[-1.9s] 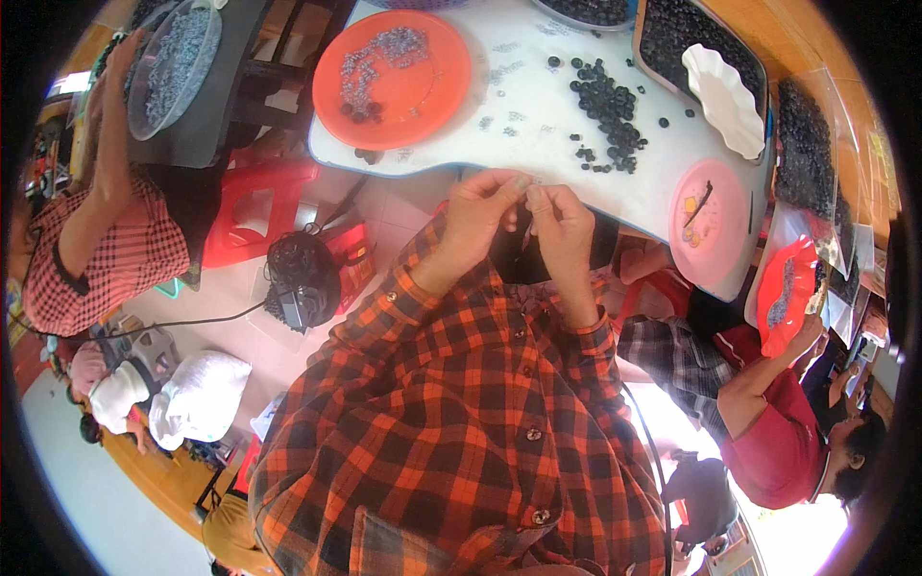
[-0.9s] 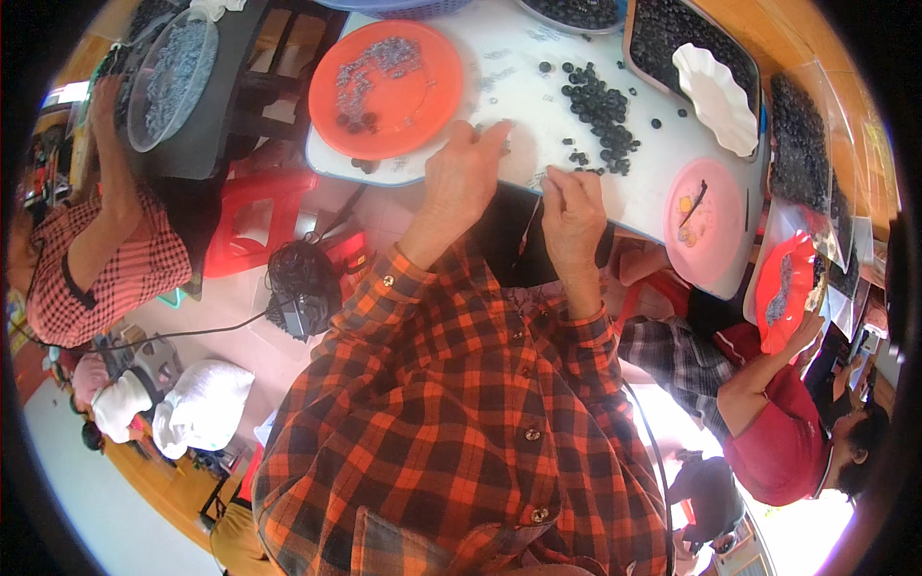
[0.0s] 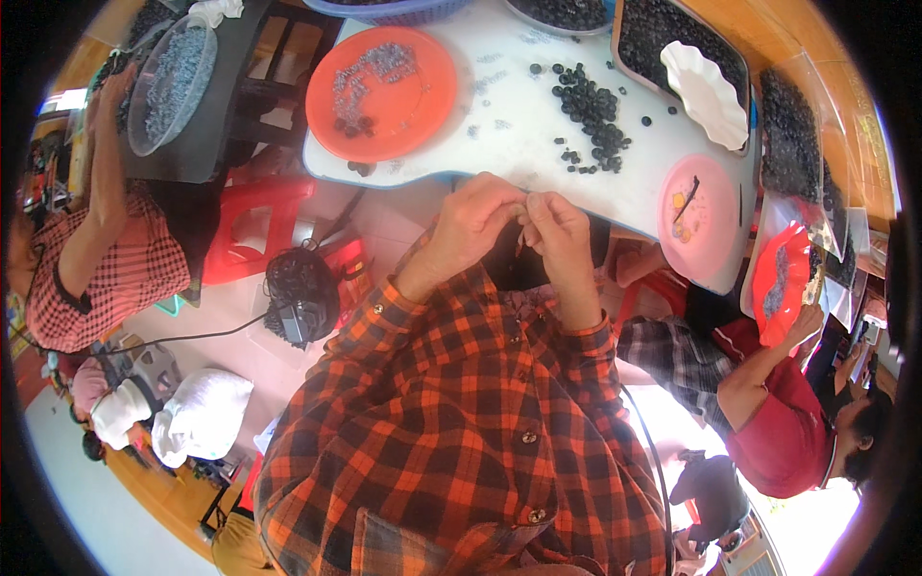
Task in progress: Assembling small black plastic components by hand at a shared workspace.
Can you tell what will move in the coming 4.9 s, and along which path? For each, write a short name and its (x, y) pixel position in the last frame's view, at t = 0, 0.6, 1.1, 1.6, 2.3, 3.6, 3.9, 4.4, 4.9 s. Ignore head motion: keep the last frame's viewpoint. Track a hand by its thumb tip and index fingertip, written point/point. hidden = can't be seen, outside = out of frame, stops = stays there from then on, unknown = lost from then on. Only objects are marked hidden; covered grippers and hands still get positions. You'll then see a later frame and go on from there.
tiny silver metal clip: hidden hidden (523, 196) (518, 186) (511, 180) (506, 188) (507, 188) hidden hidden
left hand: (516, 206)/(521, 196) (522, 211)/(522, 206) (518, 190)/(519, 196) (510, 181)/(506, 186) (487, 170)/(493, 182) (499, 182)/(497, 191) (498, 178)/(496, 206) (507, 192)/(517, 183) (501, 180)/(501, 189)
right hand: (537, 194)/(524, 211) (540, 207)/(529, 213) (529, 203)/(523, 207) (518, 199)/(515, 200) (520, 186)/(525, 182) (508, 197)/(518, 196) (507, 198)/(519, 195) (526, 194)/(517, 202) (511, 195)/(517, 196)

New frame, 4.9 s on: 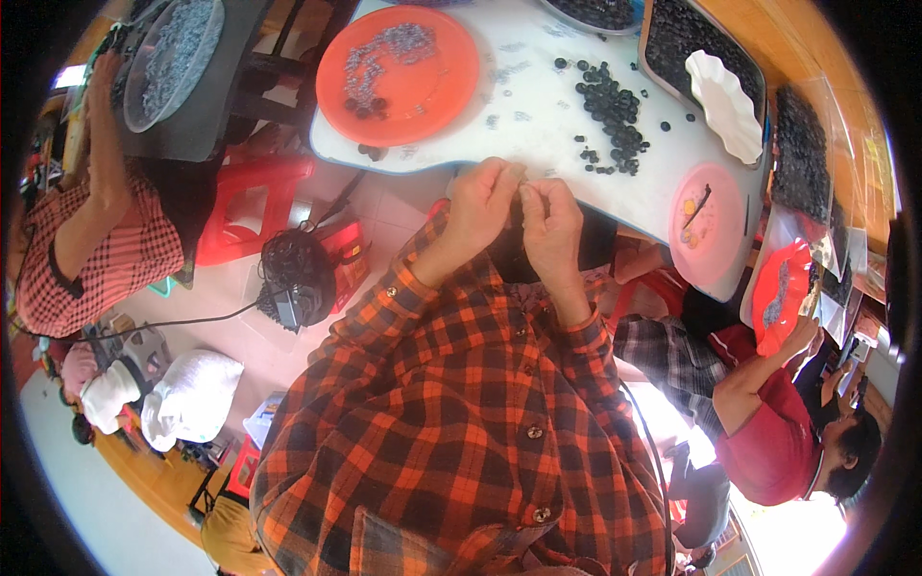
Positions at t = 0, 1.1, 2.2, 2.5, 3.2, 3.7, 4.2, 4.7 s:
tiny silver metal clip: hidden hidden (538, 172) (520, 180) (540, 189) (595, 192) hidden hidden
left hand: (517, 173)/(516, 182) (515, 170)/(517, 178) (503, 178)/(512, 171) (507, 180)/(516, 172) (535, 185)/(538, 177) (530, 144)/(554, 131) (511, 155)/(521, 144) (516, 159)/(522, 149)
right hand: (526, 188)/(532, 190) (523, 189)/(522, 196) (542, 180)/(548, 171) (531, 196)/(531, 183) (542, 199)/(541, 190) (600, 198)/(602, 192) (609, 201)/(611, 195) (608, 200)/(610, 193)

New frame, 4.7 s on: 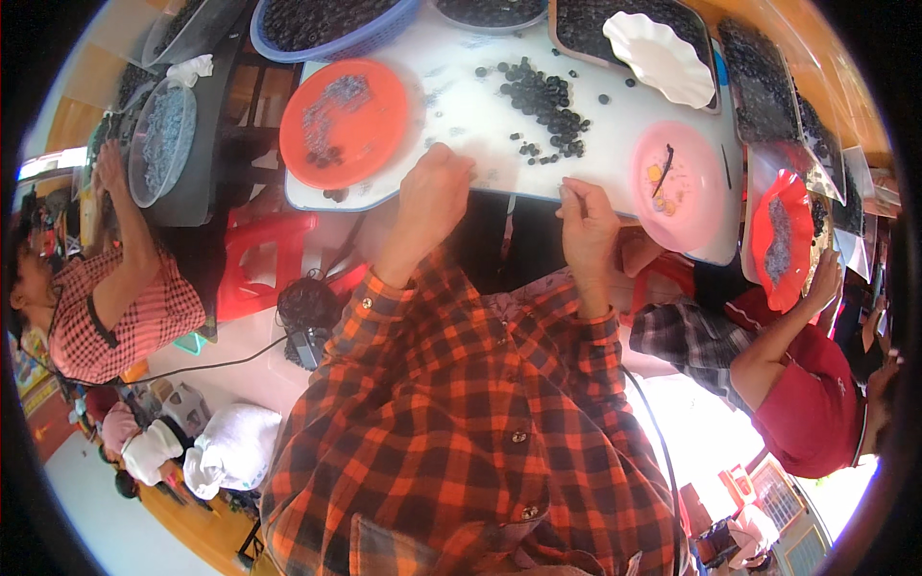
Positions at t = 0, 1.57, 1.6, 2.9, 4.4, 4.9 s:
small round black plastic cap: hidden (538, 172) (536, 173) (526, 195) stops
left hand: (465, 173)/(469, 162) (537, 180)/(536, 159) (536, 185)/(535, 163) (513, 190)/(529, 179) (511, 197)/(525, 190) (512, 196)/(528, 182)
right hand: (567, 190)/(568, 183) (570, 190)/(570, 183) (569, 190)/(569, 182) (536, 201)/(537, 194) (569, 169)/(570, 158) (541, 195)/(544, 183)

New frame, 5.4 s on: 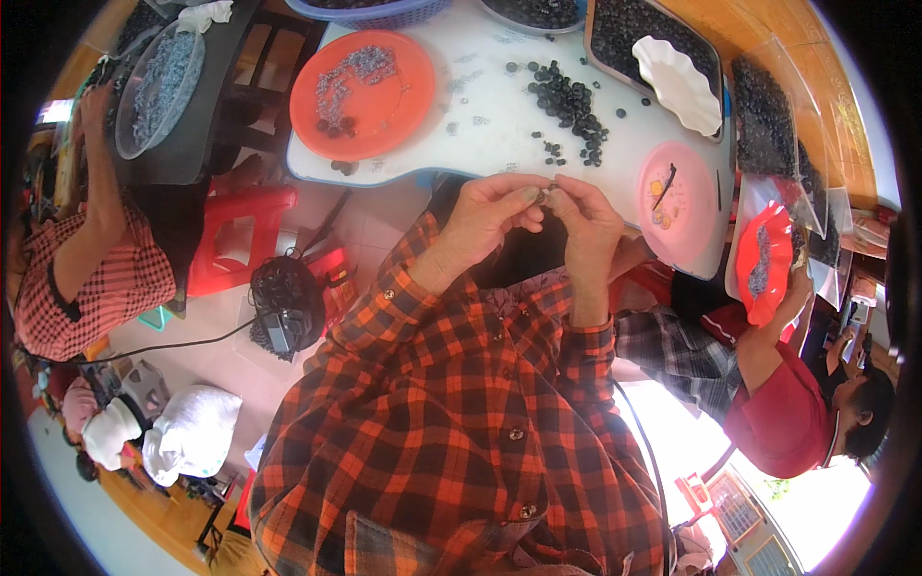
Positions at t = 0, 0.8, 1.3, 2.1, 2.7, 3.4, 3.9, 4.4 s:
left hand: (529, 190)/(546, 180) (522, 178)/(539, 171) (526, 178)/(540, 171) (529, 184)/(543, 175) (527, 181)/(542, 172) (528, 187)/(539, 176) (523, 182)/(532, 184) (497, 166)/(522, 167)
right hand: (555, 193)/(558, 175) (560, 190)/(568, 173) (553, 192)/(561, 177) (552, 194)/(555, 182) (552, 195)/(555, 184) (549, 196)/(555, 189) (535, 197)/(540, 190) (546, 194)/(547, 182)

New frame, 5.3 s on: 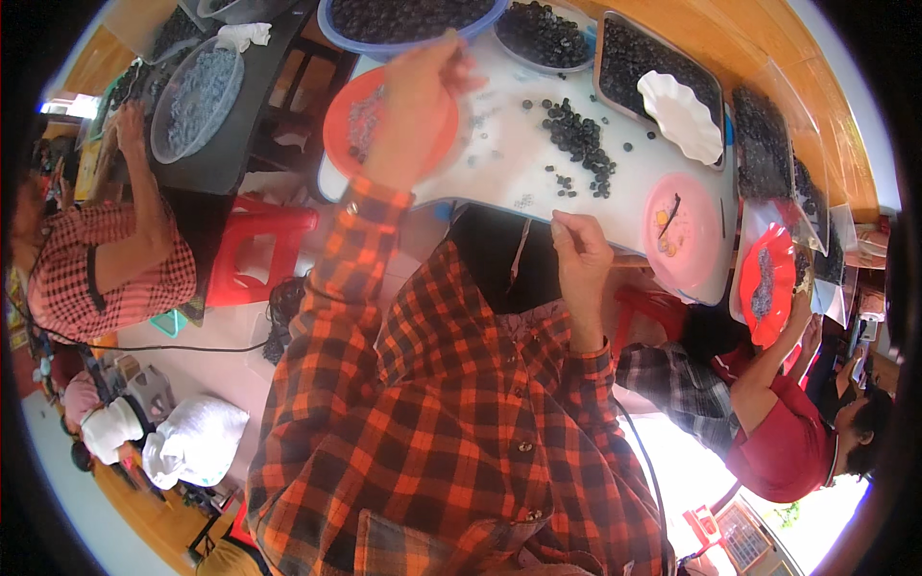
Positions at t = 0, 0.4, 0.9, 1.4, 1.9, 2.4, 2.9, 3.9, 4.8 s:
tiny silver metal clip: hidden hidden hidden hidden (531, 216) (535, 211) (566, 216) hidden (588, 221)
left hand: (452, 38)/(468, 47) (446, 16)/(468, 15) outside (493, 143)/(494, 144) (523, 216)/(521, 203) (524, 213)/(522, 208) (562, 210)/(560, 222) (585, 196)/(586, 187) (582, 198)/(587, 192)
right hand: (558, 225)/(557, 215) (558, 226)/(557, 216) (556, 228)/(557, 220) (548, 223)/(548, 214) (542, 225)/(544, 218) (541, 222)/(543, 211) (567, 224)/(568, 217) (590, 226)/(592, 226) (591, 225)/(593, 225)

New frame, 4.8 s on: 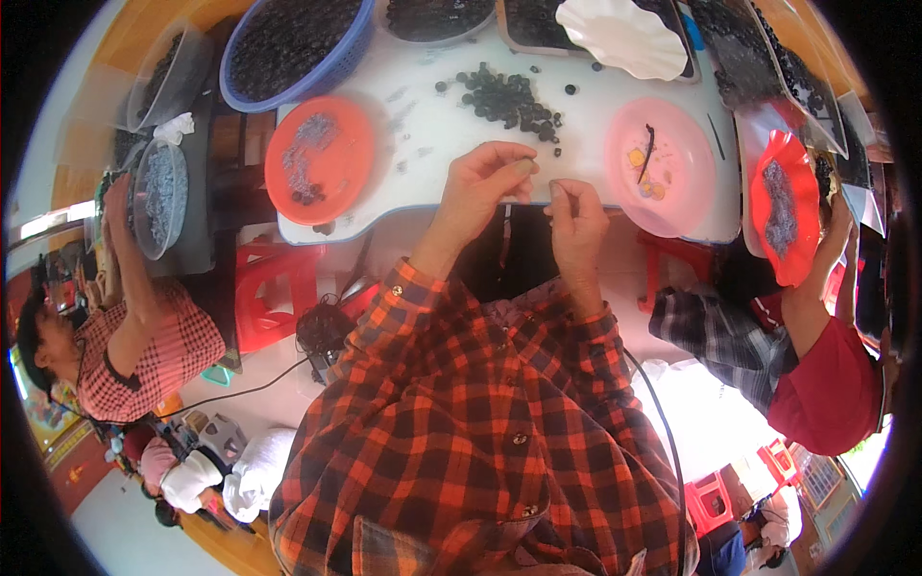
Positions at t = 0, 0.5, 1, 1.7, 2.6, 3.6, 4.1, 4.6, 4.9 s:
small round black plastic cap: hidden (500, 183) (499, 195) hidden (488, 209) stops
left hand: (525, 166)/(532, 157) (486, 178)/(504, 170) (486, 188)/(508, 183) (491, 210)/(505, 206) (474, 206)/(495, 199) (472, 203)/(492, 192) (481, 206)/(494, 192) stops
right hand: (556, 188)/(559, 186) (541, 192)/(542, 187) (517, 202)/(517, 200) (507, 213)/(510, 213) (563, 161)/(567, 154) (515, 207)/(514, 196) (506, 211)/(505, 199) stops

